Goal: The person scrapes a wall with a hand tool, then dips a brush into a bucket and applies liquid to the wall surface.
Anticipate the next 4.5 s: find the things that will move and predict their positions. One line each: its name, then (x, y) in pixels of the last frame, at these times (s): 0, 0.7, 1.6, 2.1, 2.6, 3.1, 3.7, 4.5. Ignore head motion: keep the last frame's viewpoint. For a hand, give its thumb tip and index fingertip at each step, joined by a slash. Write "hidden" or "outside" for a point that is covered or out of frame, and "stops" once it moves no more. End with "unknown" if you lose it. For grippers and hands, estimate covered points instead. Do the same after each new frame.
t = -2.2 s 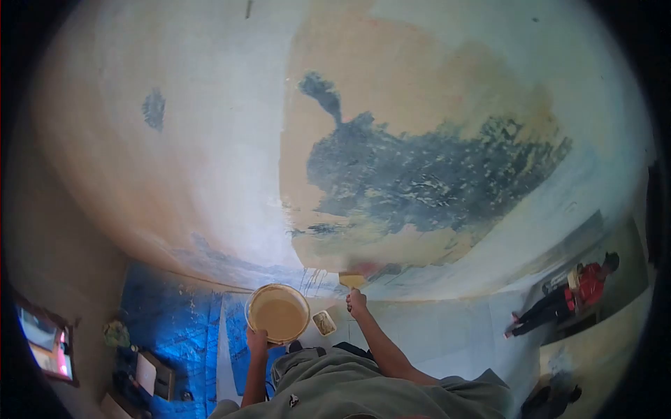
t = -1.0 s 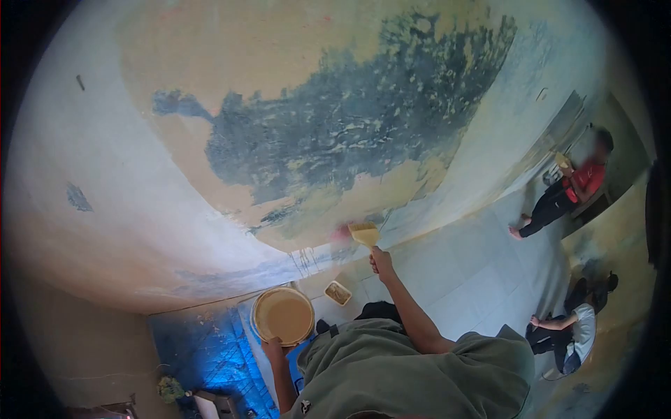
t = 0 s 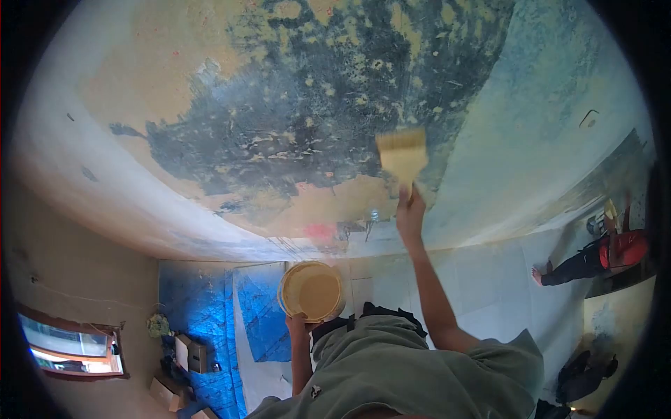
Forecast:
wide paintbrush: (404, 161) (423, 256) (430, 232) (502, 154) (492, 131) (443, 215) (556, 67) (439, 243)
tan paint bucket: (311, 292) (295, 308) (346, 300) (374, 294) (372, 293) (373, 302) (369, 304) (362, 316)
left hand: (304, 315)/(297, 305) (284, 329)/(279, 314) (340, 325)/(328, 312) (368, 315)/(359, 305) (367, 315)/(354, 304) (365, 323)/(355, 313) (362, 326)/(349, 314) (358, 336)/(347, 328)
right hand: (402, 187)/(403, 180) (423, 267)/(422, 283) (433, 246)/(432, 251) (512, 176)/(506, 188) (492, 158)/(485, 173) (443, 222)/(443, 229) (556, 103)/(546, 119) (439, 249)/(439, 258)

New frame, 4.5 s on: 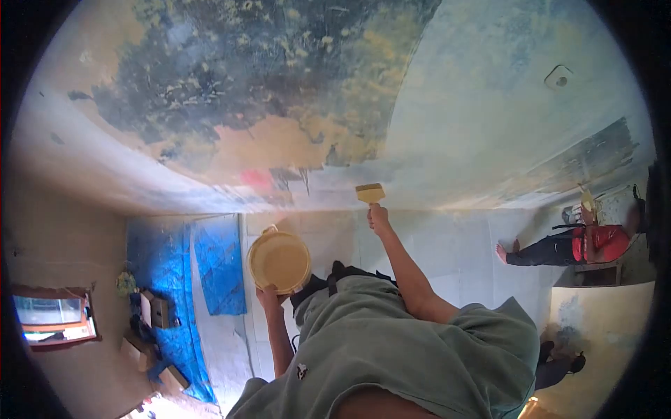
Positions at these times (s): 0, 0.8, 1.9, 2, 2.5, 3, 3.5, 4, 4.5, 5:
wide paintbrush: (370, 195) (459, 30) (390, 165) (397, 147) outside (357, 144) (252, 143) (161, 52) (290, 207) (246, 183)
tan paint bucket: (279, 263) (288, 245) (296, 236) (294, 237) (276, 235) (243, 233) (192, 243) (185, 249) (200, 233) (204, 222)
left hand: (272, 284)/(264, 275) (279, 266)/(272, 255) (287, 258)/(281, 248) (286, 262)/(280, 252) (267, 258)/(261, 249) (231, 254)/(227, 243) (182, 263)/(182, 254) (177, 267)/(177, 258) (193, 253)/(190, 245) (192, 242)/(191, 233)
right hand: (370, 201)/(370, 211) (473, 68)/(466, 85) (391, 177)/(393, 185) (399, 153)/(402, 164) (519, 14)/(498, 31) (348, 165)/(343, 180) (258, 148)/(257, 164) (170, 74)/(172, 99) (291, 214)/(293, 225) (249, 190)/(250, 198)

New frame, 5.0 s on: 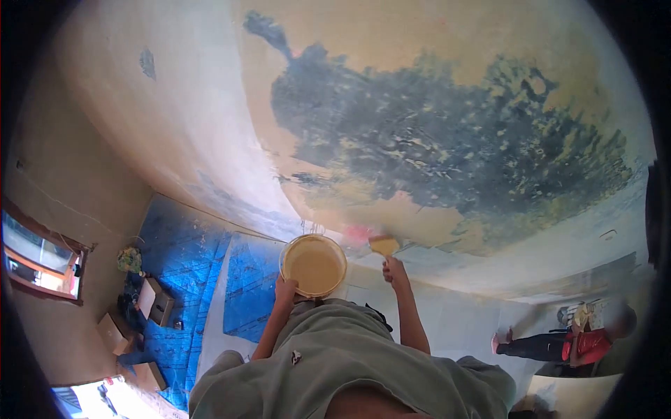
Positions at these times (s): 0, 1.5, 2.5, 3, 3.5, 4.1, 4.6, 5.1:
wide paintbrush: (385, 247) (272, 154) (311, 174) outside (328, 233) hidden (426, 176) (479, 171)
tan paint bucket: (313, 266) (209, 262) (231, 255) (226, 257) (236, 256) (253, 262) (292, 282) (328, 301)
left hand: (293, 283)/(290, 270) (196, 273)/(195, 262) (216, 266)/(217, 254) (209, 266)/(214, 257) (221, 262)/(223, 252) (237, 275)/(237, 260) (278, 301)/(271, 283) (314, 321)/(307, 305)
right hand: (386, 255)/(385, 263) (284, 166)/(275, 188) (309, 200)/(295, 217) outside/(368, 27) (329, 233)/(325, 244) (561, 46)/(525, 57) (420, 211)/(404, 226) (488, 209)/(470, 235)

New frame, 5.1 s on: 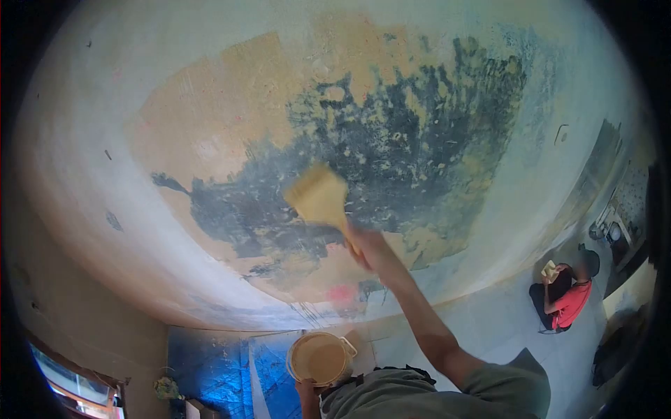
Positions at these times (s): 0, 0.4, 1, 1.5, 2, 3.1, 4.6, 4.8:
wide paintbrush: (322, 201) (314, 87) (361, 262) (443, 98) (446, 279) (465, 217) (404, 302) (393, 290)
tan paint bucket: (320, 359) (302, 363) (272, 377) (300, 367) (359, 356) (357, 360) (338, 378) (320, 375)
left hand: (312, 380)/(305, 370) (295, 381)/(289, 369) (263, 388)/(261, 380) (294, 382)/(289, 374) (333, 393)/(327, 382) (362, 382)/(349, 375) (340, 399)/(329, 393) (320, 395)/(310, 388)
right hand: (348, 224)/(354, 253) (324, 117)/(324, 151) (370, 283)/(366, 302) (454, 134)/(441, 156) (447, 280)/(447, 292) (470, 239)/(466, 256) (406, 306)/(410, 314) (393, 293)/(397, 300)

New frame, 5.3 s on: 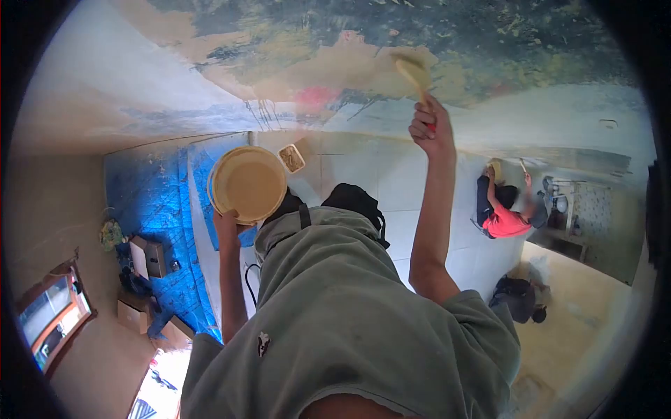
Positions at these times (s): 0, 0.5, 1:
wide paintbrush: (414, 75) (408, 90) (400, 133)
tan paint bucket: (247, 185) (263, 159) (291, 170)
left hand: (237, 212)/(228, 197) (247, 185)/(241, 170) (286, 198)/(272, 185)
right hand: (426, 95)/(428, 112) (408, 111)/(395, 122) (402, 137)/(402, 144)

